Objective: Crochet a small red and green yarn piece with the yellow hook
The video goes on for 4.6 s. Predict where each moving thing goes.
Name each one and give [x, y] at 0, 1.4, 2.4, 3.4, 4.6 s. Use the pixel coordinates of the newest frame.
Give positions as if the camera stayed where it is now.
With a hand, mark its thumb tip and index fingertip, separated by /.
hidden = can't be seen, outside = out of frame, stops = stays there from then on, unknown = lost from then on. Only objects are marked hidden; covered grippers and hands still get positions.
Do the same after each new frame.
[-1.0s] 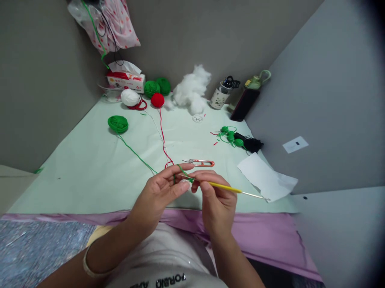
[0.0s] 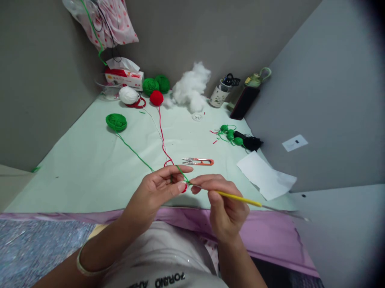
yellow crochet hook: [238, 198] [200, 220] [232, 182] [230, 205] [220, 214]
left hand: [188, 182]/[192, 171] [189, 179]/[190, 162] [188, 183]/[192, 169] [189, 183]/[192, 164] [185, 180]/[186, 165]
right hand: [210, 191]/[201, 189] [190, 190]/[183, 181] [213, 181]/[203, 183] [200, 190]/[191, 187] [196, 193]/[186, 187]

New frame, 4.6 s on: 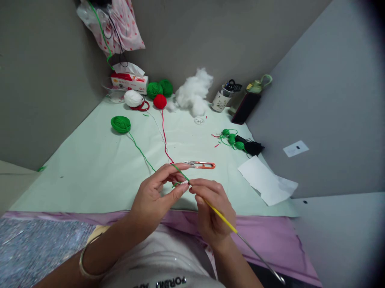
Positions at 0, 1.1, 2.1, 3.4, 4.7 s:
yellow crochet hook: [223, 218] [231, 184] [218, 187] [230, 190] [226, 201]
left hand: [188, 183]/[190, 168] [187, 183]/[190, 166] [190, 184]/[193, 170] [188, 179]/[186, 176] [187, 180]/[184, 179]
right hand: [199, 196]/[189, 190] [212, 182]/[204, 185] [201, 183]/[196, 182] [208, 183]/[203, 181] [201, 191]/[195, 185]

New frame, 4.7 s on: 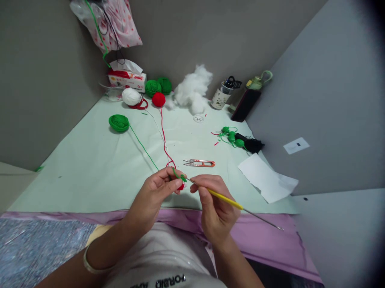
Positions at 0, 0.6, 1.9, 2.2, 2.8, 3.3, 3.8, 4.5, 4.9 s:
yellow crochet hook: [226, 199] [223, 200] [225, 182] [225, 175] [235, 218] [203, 235] [226, 191] [224, 186] [229, 178]
small red and green crochet piece: [182, 183] [186, 187] [191, 187] [191, 190] [188, 185] [188, 188] [188, 184] [192, 188] [190, 187]
left hand: [186, 178]/[184, 177] [189, 181]/[187, 180] [191, 184]/[190, 164] [190, 186]/[191, 170] [191, 183]/[189, 165] [197, 188]/[191, 163] [193, 183]/[193, 164] [194, 184]/[197, 170] [190, 183]/[193, 170]
right hand: [201, 189]/[194, 183] [197, 188]/[190, 182] [207, 177]/[201, 178] [214, 174]/[205, 180] [205, 199]/[195, 193] [186, 194]/[180, 191] [206, 183]/[198, 182] [206, 180]/[199, 180] [215, 176]/[206, 180]

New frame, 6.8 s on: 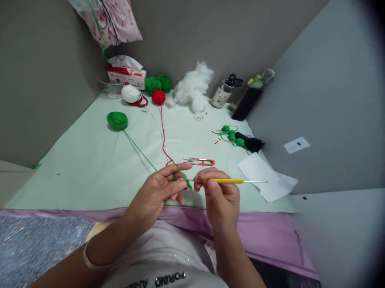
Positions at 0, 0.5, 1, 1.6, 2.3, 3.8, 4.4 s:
yellow crochet hook: [227, 181] [225, 184] [221, 187] [229, 177] [197, 229] [231, 194] [230, 212]
small red and green crochet piece: [187, 186] [188, 185] [190, 186] [188, 187] [186, 185] [187, 181] [187, 176]
left hand: [190, 179]/[191, 166] [194, 181]/[194, 174] [193, 183]/[191, 165] [189, 181]/[190, 169] [193, 183]/[190, 165] [190, 176]/[187, 165] [191, 174]/[183, 175]
right hand: [208, 179]/[201, 179] [204, 176]/[197, 176] [200, 180]/[193, 179] [214, 177]/[203, 181] [187, 193]/[179, 190] [209, 185]/[202, 184] [205, 191]/[199, 184]

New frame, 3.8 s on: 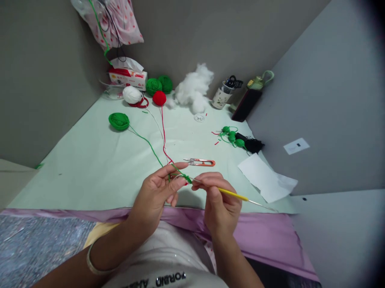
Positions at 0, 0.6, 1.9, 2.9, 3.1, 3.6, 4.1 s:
yellow crochet hook: [231, 194] [230, 212] [246, 182] [178, 207] [177, 204] [177, 204] [166, 196]
small red and green crochet piece: [188, 181] [188, 176] [199, 170] [183, 184] [179, 182] [176, 177] [166, 169]
left hand: [191, 176]/[188, 165] [192, 174]/[184, 175] [192, 163]/[194, 146] [186, 172]/[183, 164] [184, 171]/[181, 163] [181, 173]/[178, 164] [168, 164]/[163, 157]
right hand: [210, 185]/[203, 184] [205, 191]/[199, 184] [222, 171]/[214, 170] [188, 181]/[189, 163] [182, 179]/[178, 175] [190, 175]/[181, 178] [204, 165]/[196, 161]

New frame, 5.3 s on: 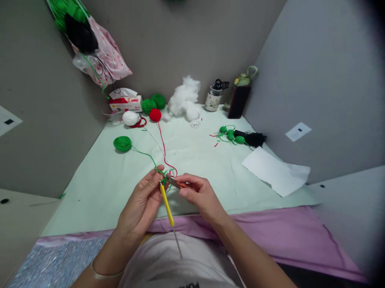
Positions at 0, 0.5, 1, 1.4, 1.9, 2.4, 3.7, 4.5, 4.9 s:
yellow crochet hook: [167, 206] [169, 207] [172, 207] [170, 207] [188, 208] [226, 189] hidden [243, 181] [227, 128]
small red and green crochet piece: [164, 181] [166, 177] [169, 177] [167, 179] [180, 176] [194, 181] [203, 156] [176, 149] [172, 152]
orange thread snips: [178, 184] [181, 183] [180, 183] [202, 162] [215, 161] stops
left hand: [164, 172]/[161, 167] [167, 172]/[162, 167] [170, 171]/[165, 167] [164, 175]/[162, 169] [178, 173]/[173, 169] [194, 180]/[184, 164] [179, 174]/[178, 165] [179, 145]/[179, 148] [175, 146]/[175, 150]
right hand: [176, 191]/[173, 181] [175, 191]/[173, 180] [178, 189]/[176, 178] [198, 165]/[196, 161] [175, 207]/[173, 181] [202, 181]/[193, 175] [202, 150]/[205, 151] [262, 186]/[238, 175] [224, 124]/[224, 133]

